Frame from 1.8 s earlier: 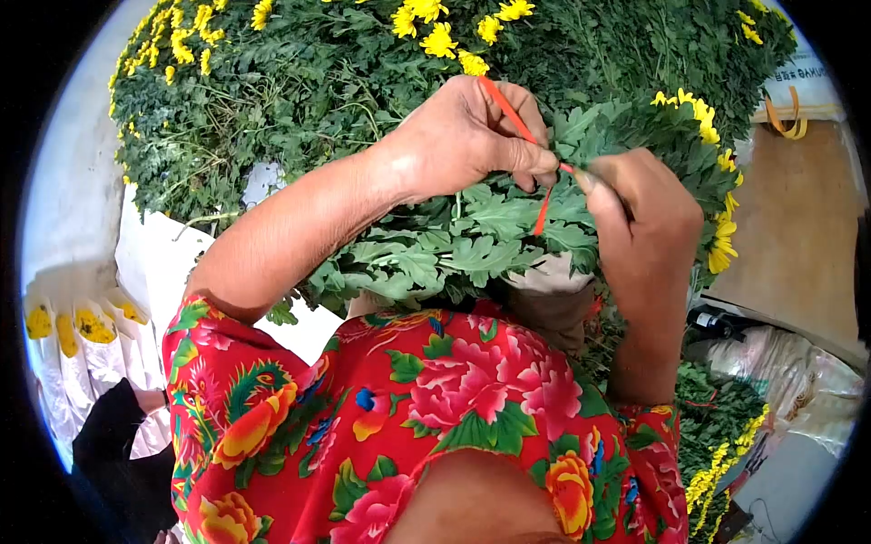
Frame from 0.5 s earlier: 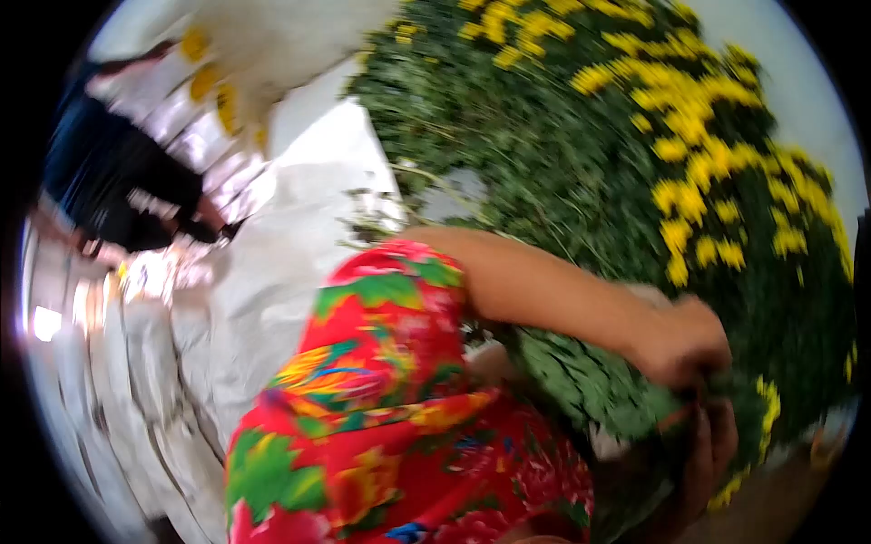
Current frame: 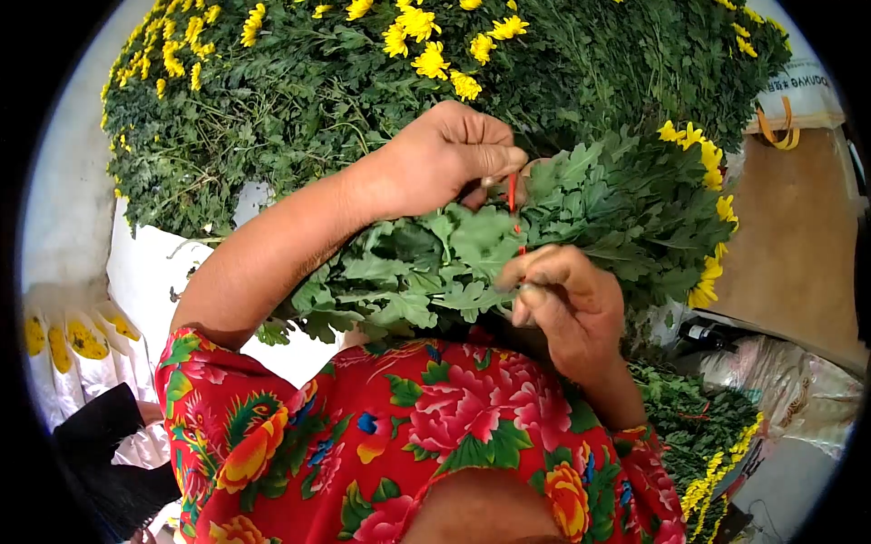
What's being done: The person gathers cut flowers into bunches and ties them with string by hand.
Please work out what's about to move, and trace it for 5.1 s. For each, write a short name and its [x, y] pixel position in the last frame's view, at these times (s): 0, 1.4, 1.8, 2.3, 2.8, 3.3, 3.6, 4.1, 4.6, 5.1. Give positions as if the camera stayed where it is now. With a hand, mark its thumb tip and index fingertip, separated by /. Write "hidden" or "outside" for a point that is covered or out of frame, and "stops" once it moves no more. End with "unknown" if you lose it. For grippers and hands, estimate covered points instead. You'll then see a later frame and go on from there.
bunch of yellow chrysanthemums: [524, 238] [556, 217] [555, 222] [540, 225] [546, 214] [520, 165] [644, 203] [738, 452] [724, 434] [752, 310]
red tying string: [516, 211] [573, 210] [564, 214] [570, 219] [576, 223] [558, 233] [711, 323] [730, 433] [702, 418] hidden
left hand: [517, 164]/[498, 181] [570, 228]/[556, 218] [556, 225]/[545, 218] [544, 219]/[567, 213] [521, 209]/[557, 197] [519, 276]/[544, 191] [663, 347]/[741, 281] [522, 31]/[520, 5] [470, 93]/[483, 72] [364, 152]/[385, 121]
right hand: [530, 289]/[528, 281] [607, 232]/[609, 209] [602, 239]/[598, 220] [577, 200]/[566, 180] [601, 259]/[608, 239] [535, 317]/[538, 296] [708, 344]/[708, 286] [726, 439]/[726, 434] [703, 419]/[696, 438] [737, 359]/[748, 373]

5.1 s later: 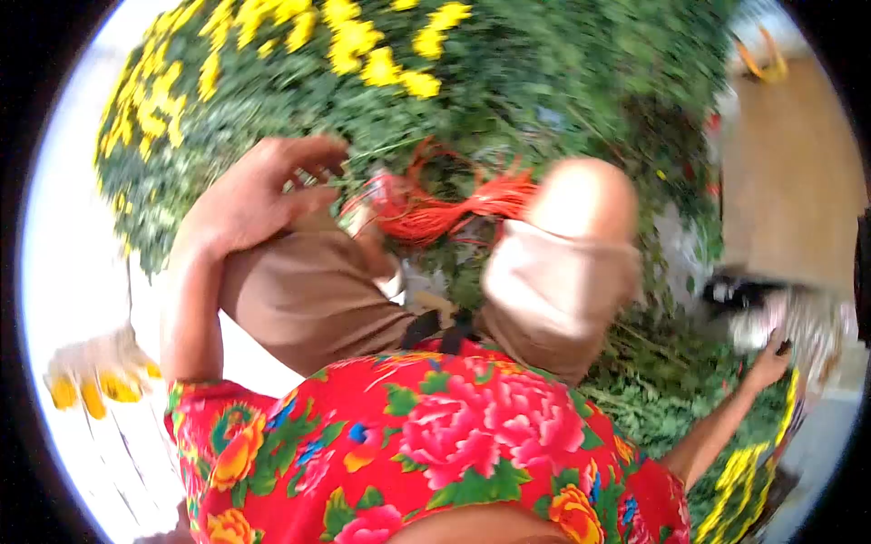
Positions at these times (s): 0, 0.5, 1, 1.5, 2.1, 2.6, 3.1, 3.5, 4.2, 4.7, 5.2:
bunch of yellow chrysanthemums: hidden [521, 44] [521, 44] [542, 7] [492, 28] [415, 78] [367, 67] [414, 57] [390, 88] [392, 90] [460, 29]
left hand: [322, 195]/[341, 154] [310, 218]/[318, 218] [408, 146]/[421, 140] [558, 102]/[541, 93] [523, 64]/[528, 75] [436, 93]/[452, 92] [375, 80]/[392, 69] [443, 73]/[449, 63] [423, 30]/[435, 18] [494, 20]/[478, 4] [556, 15]/[544, 18]
right hand: [775, 329]/[787, 341] [570, 130]/[563, 108] [572, 103]/[581, 57] [591, 102]/[605, 80] [582, 91]/[594, 79] [529, 132]/[525, 79] [555, 120]/[540, 72] [526, 132]/[520, 111] [610, 139]/[603, 151] [604, 145]/[616, 138] [686, 121]/[679, 89]

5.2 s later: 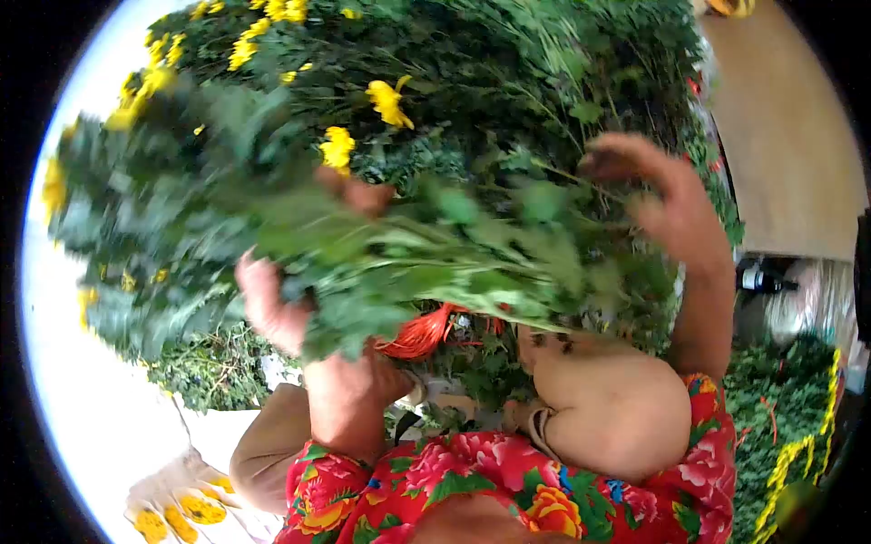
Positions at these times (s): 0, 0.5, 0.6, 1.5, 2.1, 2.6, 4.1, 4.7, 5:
bunch of yellow chrysanthemums: [286, 238] [384, 154] [378, 142] [388, 156] [411, 144] [441, 134] [323, 259] [346, 231] [339, 235]
left hand: [317, 242]/[339, 195] [462, 206]/[474, 195] [445, 197]/[459, 191] [424, 186]/[441, 180] [498, 223]/[500, 205] [505, 239]/[510, 214] [322, 262]/[344, 238] [373, 258]/[399, 229] [367, 255]/[389, 230]
right hand: [611, 209]/[599, 137] [514, 223]/[512, 179] [526, 200]/[517, 175] [524, 208]/[511, 183] [503, 169]/[497, 144] [506, 192]/[518, 158] [511, 293]/[495, 277] [565, 62]/[586, 34] [541, 115]/[562, 80]

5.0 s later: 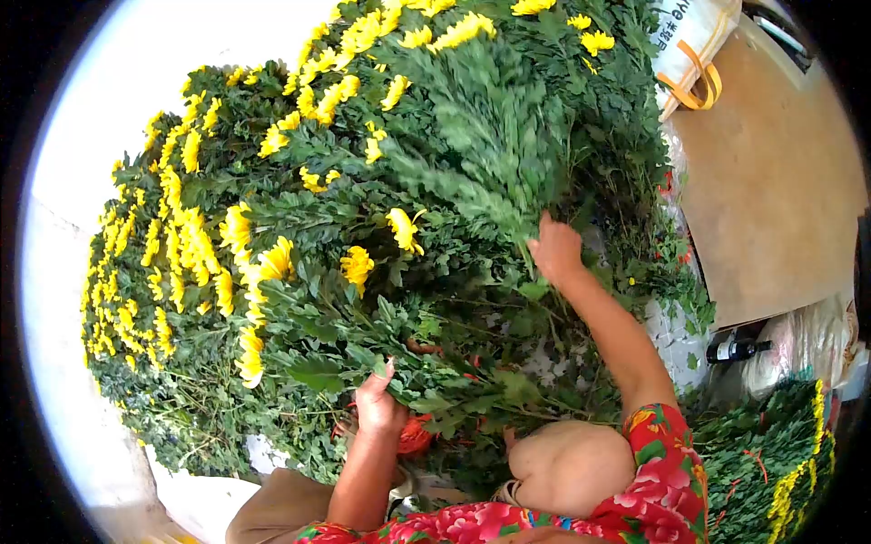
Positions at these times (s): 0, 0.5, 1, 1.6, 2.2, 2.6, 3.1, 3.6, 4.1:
bunch of yellow chrysanthemums: [361, 343] [371, 339] [369, 342] [363, 336] [368, 333] [366, 330] [361, 330] [355, 315] [413, 315]
left hand: [387, 363]/[404, 342] [393, 359]/[399, 341] [394, 359]/[404, 340] [395, 353]/[404, 336] [395, 348]/[405, 331] [398, 348]/[412, 330] [399, 345]/[410, 329] [377, 319]/[398, 307] [417, 352]/[419, 318]
right hand: [531, 239]/[550, 206] [508, 234]/[538, 197] [500, 290]/[524, 234] [523, 245]/[528, 216] [544, 253]/[547, 219] [549, 241]/[550, 214] [530, 270]/[516, 229] [608, 291]/[590, 275] [498, 368]/[497, 301]

